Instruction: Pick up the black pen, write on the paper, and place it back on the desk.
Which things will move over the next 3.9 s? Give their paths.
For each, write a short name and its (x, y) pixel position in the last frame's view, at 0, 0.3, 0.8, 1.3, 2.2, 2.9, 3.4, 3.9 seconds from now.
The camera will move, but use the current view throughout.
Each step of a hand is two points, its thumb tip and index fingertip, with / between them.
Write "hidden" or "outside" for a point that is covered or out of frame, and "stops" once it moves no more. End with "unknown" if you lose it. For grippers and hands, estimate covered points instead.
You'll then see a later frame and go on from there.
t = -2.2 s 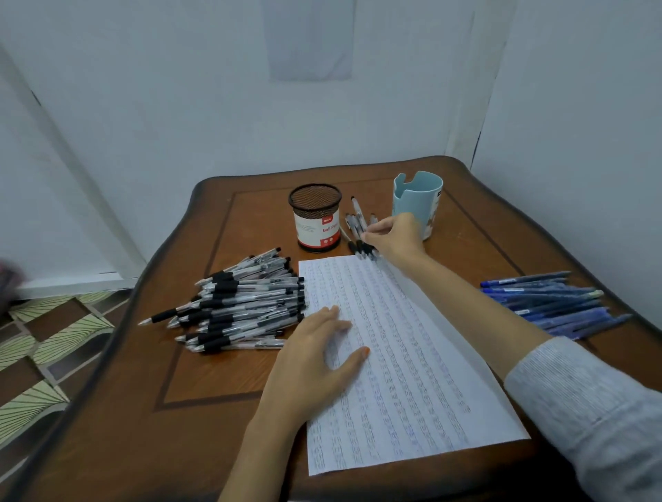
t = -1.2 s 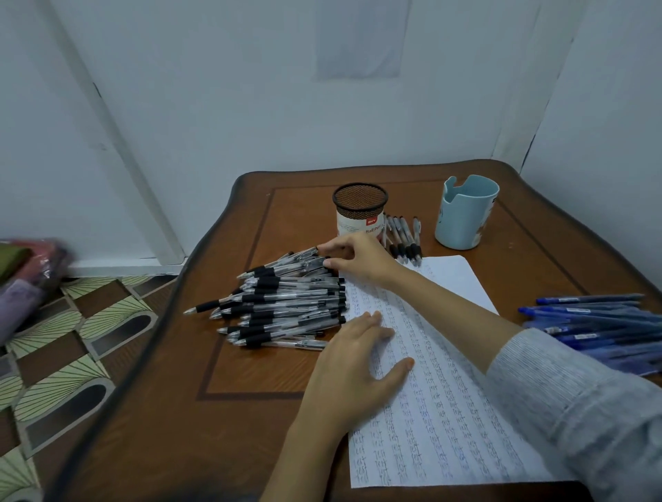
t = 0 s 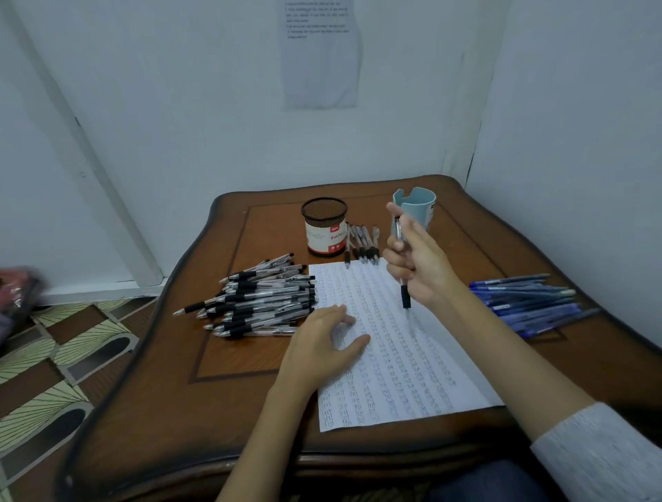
clear pen with black grip: (401, 263) (446, 298) (470, 328) (502, 339) (494, 340) (497, 340) (503, 332) (471, 333)
left hand: (369, 334)/(357, 314) (369, 331)/(358, 326) (428, 390)/(420, 358) (435, 415)/(429, 386) (433, 415)/(428, 387) (432, 414)/(428, 388) (431, 413)/(427, 386) (396, 373)/(398, 357)
right hand: (400, 218)/(386, 211) (447, 241)/(424, 247) (450, 304)/(449, 327) (452, 338)/(485, 365) (459, 348)/(487, 366) (461, 348)/(488, 364) (460, 332)/(480, 360) (445, 324)/(449, 321)

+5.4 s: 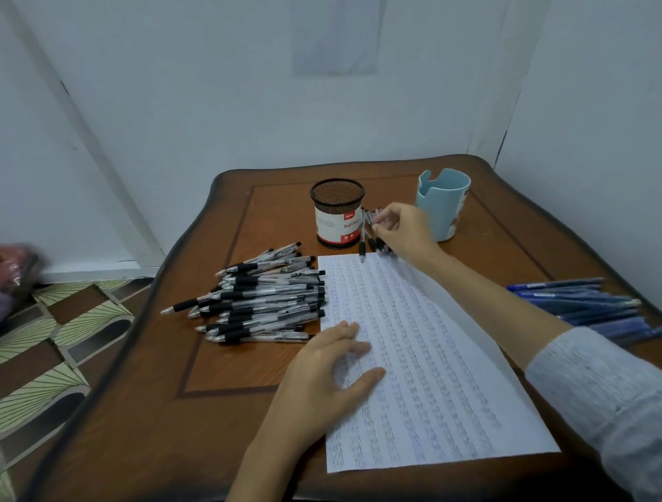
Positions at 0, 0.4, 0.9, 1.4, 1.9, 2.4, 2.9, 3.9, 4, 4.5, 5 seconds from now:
clear pen with black grip: hidden (286, 273) (306, 250) (442, 282) (473, 321) (554, 375) (546, 371) (551, 374) (551, 373) (552, 371) (537, 369)
left hand: (384, 372)/(376, 339) (383, 372)/(374, 340) (382, 371)/(372, 341) (380, 373)/(372, 345) (395, 390)/(379, 351) (408, 410)/(382, 353) (402, 406)/(384, 353) (405, 409)/(384, 353) (405, 409)/(384, 353) (409, 415)/(385, 354) (407, 414)/(383, 354)
right hand: (373, 224)/(373, 222) (321, 272)/(317, 263) (343, 232)/(338, 231) (445, 226)/(445, 220) (490, 284)/(444, 316) (480, 358)/(524, 394) (500, 374)/(538, 401) (505, 377)/(545, 403) (506, 377)/(545, 403) (508, 373)/(549, 402) (531, 333)/(501, 335)

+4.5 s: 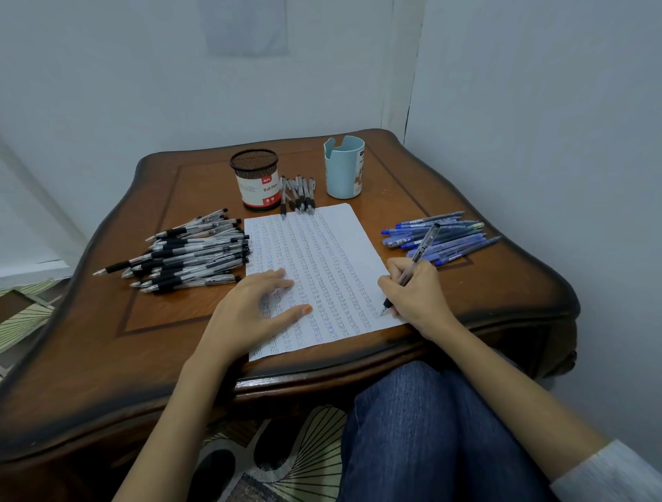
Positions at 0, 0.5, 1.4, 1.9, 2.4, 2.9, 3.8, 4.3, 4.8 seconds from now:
clear pen with black grip: (410, 268) (400, 269) (395, 271) (374, 258) (362, 256) (327, 222) hidden hidden hidden
clear pen with black grip: hidden hidden hidden hidden hidden hidden hidden (208, 239) (224, 161)
left hand: (308, 310)/(297, 280) (307, 310)/(297, 281) (307, 311)/(296, 281) (309, 308)/(296, 280) (308, 308)/(297, 280) (299, 291)/(288, 269) (294, 289)/(287, 265) (293, 289)/(285, 267) (293, 290)/(284, 270)
right hand: (386, 279)/(405, 287) (392, 242)/(378, 250) (380, 247)/(376, 263) (368, 237)/(343, 229) (355, 245)/(331, 236) (327, 224)/(324, 202) (280, 196)/(275, 194) (243, 235)/(245, 236) (272, 165)/(268, 164)

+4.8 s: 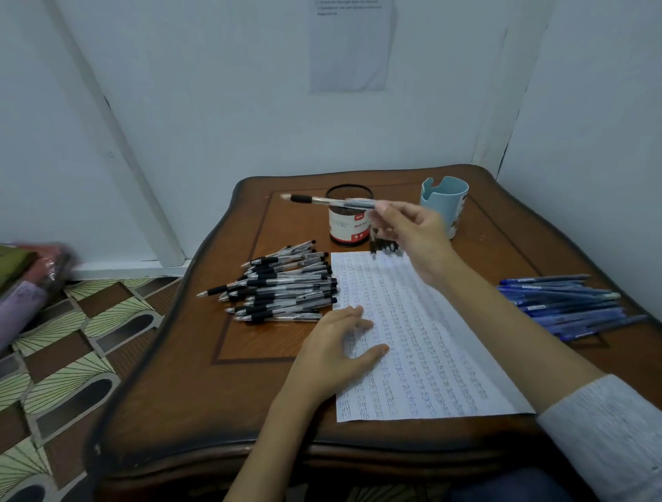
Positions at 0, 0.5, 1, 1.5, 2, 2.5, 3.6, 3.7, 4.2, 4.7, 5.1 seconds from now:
clear pen with black grip: (331, 202) (462, 287) (473, 286) (528, 336) (529, 349) (530, 351) (530, 350) (531, 348) (522, 351) (504, 346) (441, 295)
left hand: (386, 345)/(375, 319) (386, 347)/(376, 320) (395, 355)/(381, 318) (409, 372)/(384, 322) (408, 373)/(385, 323) (407, 374)/(385, 324) (411, 374)/(386, 324) (406, 373)/(385, 324) (406, 372)/(386, 325) (407, 374)/(387, 326) (402, 359)/(382, 317)
right hand: (378, 209)/(373, 207) (461, 230)/(457, 222) (487, 268)/(443, 287) (476, 319)/(490, 345) (489, 356)/(512, 373) (486, 355)/(520, 376) (490, 356)/(516, 373) (491, 356)/(517, 372) (508, 315)/(485, 324) (475, 328)/(471, 322) (438, 302)/(430, 282)

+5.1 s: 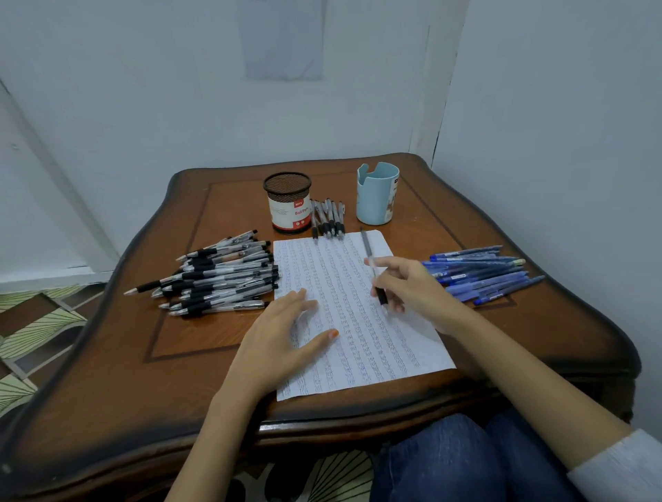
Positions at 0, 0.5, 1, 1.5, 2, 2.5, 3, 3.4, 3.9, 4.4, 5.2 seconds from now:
clear pen with black grip: (374, 271) (332, 213) hidden hidden hidden hidden hidden hidden hidden hidden hidden
clear pen with black grip: hidden hidden hidden (230, 267) (257, 224) (366, 243) (415, 290) (415, 305) (464, 315) (458, 316) (455, 319)
right hand: (372, 278)/(364, 260) (329, 213)/(332, 214) (293, 238)/(291, 236) (263, 261)/(262, 262) (302, 217)/(299, 219) (392, 205)/(379, 209) (407, 238)/(395, 238) (433, 258)/(393, 305) (402, 310)/(419, 331) (427, 321)/(451, 342) (421, 327)/(445, 344)

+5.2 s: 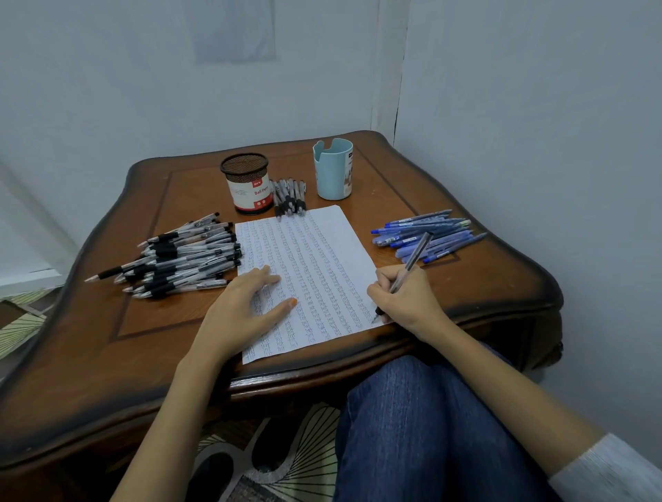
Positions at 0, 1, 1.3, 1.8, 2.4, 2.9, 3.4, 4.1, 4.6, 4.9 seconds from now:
white sheet of paper with writing: (305, 277) (305, 277) (305, 277) (305, 277) (305, 277) (305, 277) (305, 277) (308, 282) (307, 313) (306, 316)
clear pen with black grip: (402, 275) (403, 273) (398, 276) (391, 273) (373, 263) (317, 214) (294, 193) hidden hidden hidden
left hand: (294, 303)/(283, 275) (294, 302)/(283, 275) (293, 303)/(283, 275) (293, 302)/(283, 275) (293, 298)/(281, 272) (282, 288)/(275, 264) (283, 285)/(274, 258) (278, 284)/(277, 270) (275, 281)/(275, 278) (284, 277)/(278, 255)
right hand: (374, 287)/(393, 297) (378, 284)/(396, 292) (388, 243)/(378, 265) (384, 244)/(371, 255) (374, 262)/(359, 252) (315, 215)/(315, 212) (288, 183)/(294, 182) (313, 242)/(307, 229) (308, 264)/(304, 244) (314, 263)/(306, 251)

